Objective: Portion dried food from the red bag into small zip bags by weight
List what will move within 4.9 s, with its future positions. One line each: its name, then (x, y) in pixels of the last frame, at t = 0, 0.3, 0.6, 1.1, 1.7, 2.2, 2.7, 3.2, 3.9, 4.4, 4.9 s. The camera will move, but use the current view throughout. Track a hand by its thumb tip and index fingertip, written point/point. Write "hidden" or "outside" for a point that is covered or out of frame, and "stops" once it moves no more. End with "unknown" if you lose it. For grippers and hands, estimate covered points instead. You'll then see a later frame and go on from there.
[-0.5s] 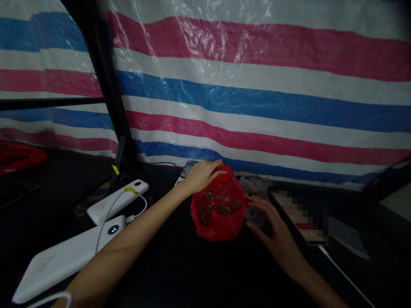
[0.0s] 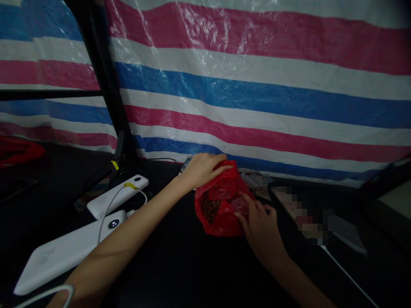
red plastic bag of dried food: (222, 204) (223, 204) (226, 206) (218, 216) (239, 218) (240, 202) (240, 203) (237, 201) (236, 206) stops
small clear plastic cup: (241, 206) (245, 204) (240, 208) (238, 223) (250, 209) (248, 200) (247, 200) (238, 203) (236, 204) (253, 188) (236, 157)
small clear zip bag: (187, 163) (187, 163) (187, 163) (187, 163) (187, 163) (187, 163) (187, 163) (187, 163) (187, 163) (201, 165) (202, 159)
left hand: (232, 167)/(224, 166) (235, 168)/(224, 168) (245, 170)/(233, 170) (231, 191)/(226, 179) (230, 211)/(231, 198) (233, 190)/(227, 186) (228, 196)/(219, 185) (219, 184)/(225, 184) (216, 179)/(217, 174) (206, 172)/(204, 160) (210, 162)/(206, 150)
right hand: (238, 209)/(239, 196) (243, 208)/(245, 195) (239, 215)/(239, 197) (237, 231)/(233, 213) (248, 216)/(245, 204) (250, 203)/(249, 193) (250, 201)/(247, 193) (241, 206)/(234, 197) (239, 207)/(234, 195) (256, 193)/(251, 183) (235, 158)/(232, 151)

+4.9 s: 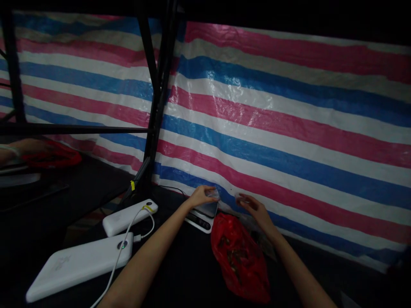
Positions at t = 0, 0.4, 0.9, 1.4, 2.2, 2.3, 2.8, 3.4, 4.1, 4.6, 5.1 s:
red plastic bag of dried food: (239, 258) (239, 258) (239, 258) (239, 258) (238, 243) (240, 243) (241, 247) (236, 249) stops
small clear plastic cup: (241, 201) (226, 191) (242, 197) (246, 249) (241, 250) (242, 251) (244, 252) (246, 245) (241, 196) (238, 192) (231, 194)
small clear zip bag: (211, 197) (216, 193) (214, 195) (214, 205) (211, 203) (211, 203) (211, 203) (213, 202) (219, 197) (222, 196) (219, 200)
left hand: (217, 201)/(215, 188) (220, 197)/(219, 186) (221, 200)/(219, 188) (221, 209)/(212, 213) (232, 246)/(228, 254) (233, 248)/(230, 248) (232, 244)/(231, 245) (219, 211)/(218, 186) (225, 200)/(222, 182) (229, 197)/(228, 182) (227, 203)/(228, 188)
right hand: (241, 202)/(238, 194) (227, 195)/(225, 187) (244, 200)/(239, 192) (251, 254)/(245, 243) (245, 261)/(235, 245) (244, 260)/(234, 245) (240, 258)/(238, 245) (251, 252)/(244, 238) (243, 200)/(241, 192) (240, 196)/(239, 186) (239, 197)/(229, 190)

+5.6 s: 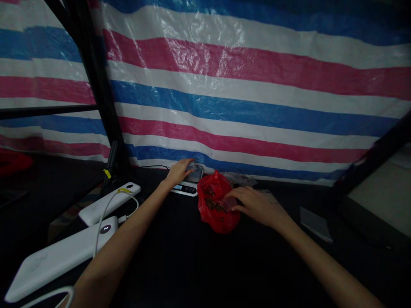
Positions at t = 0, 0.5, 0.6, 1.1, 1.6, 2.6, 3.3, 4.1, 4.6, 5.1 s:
red plastic bag of dried food: (218, 203) (218, 201) (217, 201) (219, 204) (220, 202) (227, 197) (219, 198) stops
small clear plastic cup: (229, 204) (220, 199) (221, 201) (226, 200) (226, 196) (232, 199) (228, 192) (206, 158) (225, 194) hidden
left hand: (195, 170)/(195, 159) (226, 224)/(218, 208) (218, 221)/(216, 216) (197, 212)/(200, 213) (206, 223)/(204, 194) (218, 200)/(221, 191) (198, 171)/(196, 162) (205, 167)/(208, 160) (201, 178)/(199, 160) (219, 218)/(220, 214)
right hand: (233, 206)/(227, 200) (222, 202)/(217, 197) (222, 203)/(218, 198) (230, 201)/(224, 194) (232, 198)/(224, 191) (230, 202)/(228, 194) (230, 199)/(227, 187) (212, 157)/(203, 155) (232, 195)/(224, 193) (227, 203)/(220, 201)

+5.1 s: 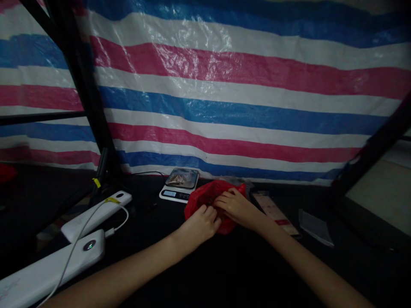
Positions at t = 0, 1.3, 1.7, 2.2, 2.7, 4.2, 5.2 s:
red plastic bag of dried food: (213, 205) (215, 211) (215, 211) (215, 211) (221, 216) (215, 229) (215, 229)
small clear plastic cup: hidden (213, 174) (196, 165) (212, 175) hidden (204, 171) (205, 188)
small clear zip bag: (182, 179) (188, 178) (187, 175) (187, 168) (182, 179) (191, 179) (181, 176)
left hand: (214, 226)/(216, 222) (193, 182)/(193, 172) (194, 173)/(197, 169) (192, 172)/(191, 162) (219, 253)/(221, 218) (198, 179)/(200, 171) (182, 165)/(185, 172)
right hand: (222, 210)/(215, 208) (213, 179)/(211, 171) (199, 166)/(194, 162) (215, 178)/(210, 169) (223, 202)/(217, 202) (206, 174)/(202, 166) (204, 190)/(204, 184)

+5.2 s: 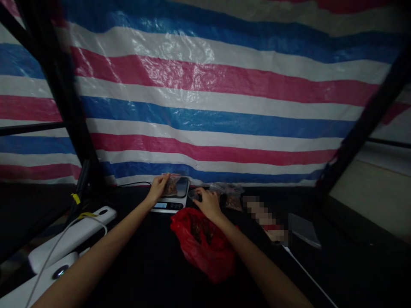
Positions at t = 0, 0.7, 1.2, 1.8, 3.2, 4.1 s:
small clear zip bag: (171, 186) (184, 189) (186, 190) (187, 194) (187, 198) (211, 195)
left hand: (171, 174)/(175, 181) (182, 177)/(181, 186) (181, 178)/(182, 180) (185, 182)/(186, 183) (187, 187)/(190, 188) (162, 178)/(167, 180)
right hand: (195, 199)/(195, 192) (193, 183)/(192, 183) (197, 182)/(196, 183) (195, 183)/(195, 184) (192, 187)/(191, 186) (215, 182)/(219, 182)

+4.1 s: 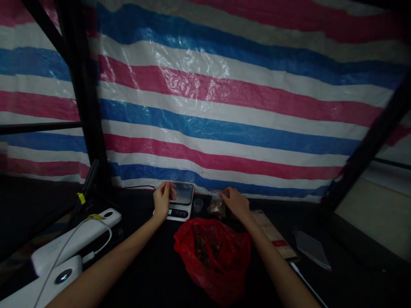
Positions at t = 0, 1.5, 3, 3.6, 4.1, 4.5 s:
small clear zip bag: hidden (187, 191) (193, 201) (188, 197) (189, 197) (185, 194)
left hand: (170, 182)/(174, 186) (189, 206)/(189, 206) (198, 215)/(196, 193) (193, 207)/(191, 190) (193, 205)/(189, 191) (189, 199)/(187, 187)
right hand: (221, 190)/(225, 191) (195, 204)/(192, 198) (196, 202)/(195, 199) (192, 205)/(192, 203) (197, 199)/(194, 197) (200, 210)/(198, 199)

